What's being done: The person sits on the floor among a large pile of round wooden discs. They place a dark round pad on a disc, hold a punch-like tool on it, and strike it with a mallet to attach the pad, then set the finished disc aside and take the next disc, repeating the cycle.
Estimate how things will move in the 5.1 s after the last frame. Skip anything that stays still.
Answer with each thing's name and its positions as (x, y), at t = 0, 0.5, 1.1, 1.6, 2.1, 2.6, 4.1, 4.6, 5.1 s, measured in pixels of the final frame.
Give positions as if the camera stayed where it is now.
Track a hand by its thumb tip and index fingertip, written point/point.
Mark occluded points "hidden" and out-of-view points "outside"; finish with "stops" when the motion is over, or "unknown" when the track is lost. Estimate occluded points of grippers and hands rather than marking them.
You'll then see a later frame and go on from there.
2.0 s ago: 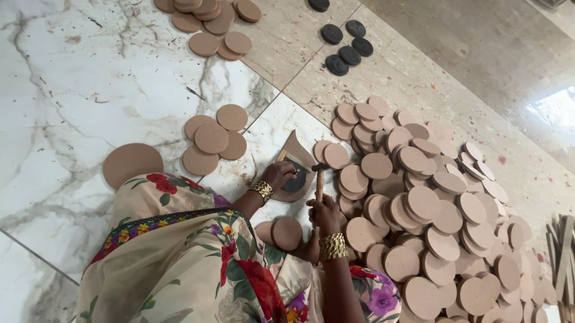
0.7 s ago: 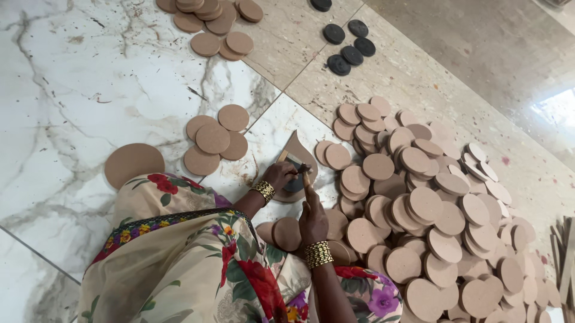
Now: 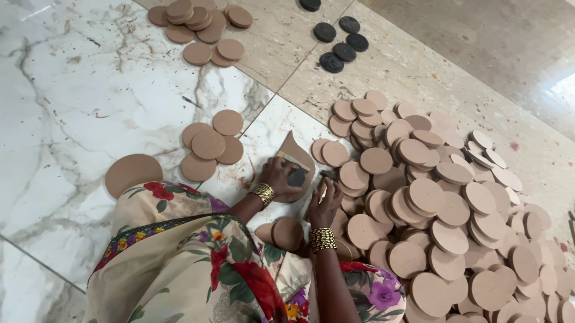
black round pad: (295, 177) (291, 182) (295, 166) (300, 172) (304, 191) (322, 182) (300, 182) (291, 188) (292, 182)
round wooden disc: hidden (308, 184) (322, 184) (450, 218) stops
round wooden disc: (208, 144) (208, 144) (208, 144) (208, 144) (208, 144) (225, 137) (287, 190) hidden hidden
left hand: (297, 191)/(293, 168) (301, 177)/(307, 173) (284, 153)/(298, 158) (292, 164)/(298, 167) (291, 169)/(282, 155) (250, 150)/(231, 118) (284, 169)/(293, 159) (280, 172)/(288, 156) (282, 170)/(289, 156)
right hand: (315, 192)/(327, 179) (303, 188)/(319, 172) (335, 190)/(328, 177) (386, 189)/(385, 176) (305, 192)/(305, 184) (323, 183)/(327, 176) (301, 191)/(301, 176) (292, 209)/(305, 181) (295, 201)/(302, 181)

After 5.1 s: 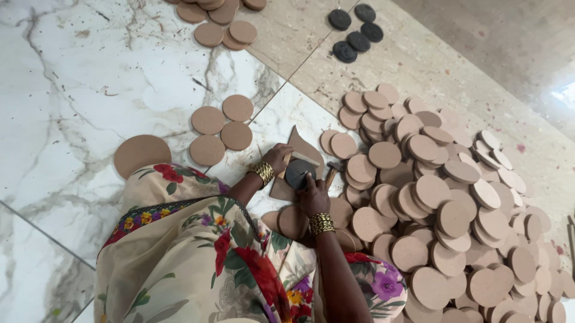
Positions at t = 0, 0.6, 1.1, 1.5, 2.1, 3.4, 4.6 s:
small wooden-handled hammer: (330, 178) (330, 178) (330, 178) (330, 178) (330, 178) (330, 178) (319, 171)
left hand: (290, 161)/(297, 147) (305, 175)/(307, 164) (292, 166)/(291, 146) (290, 161)/(294, 146) (292, 159)/(291, 148) (307, 171)/(305, 167) (307, 169)/(305, 164)
right hand: (301, 192)/(309, 173) (299, 191)/(308, 173) (305, 193)/(317, 171) (302, 189)/(314, 171) (299, 188)/(314, 171) (299, 188)/(314, 171) (325, 190)/(334, 174)

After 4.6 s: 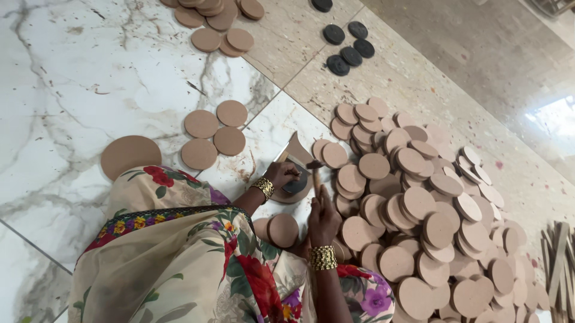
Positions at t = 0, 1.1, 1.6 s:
left hand: (297, 178)/(295, 174) (298, 179)/(296, 173) (296, 199)/(297, 161)

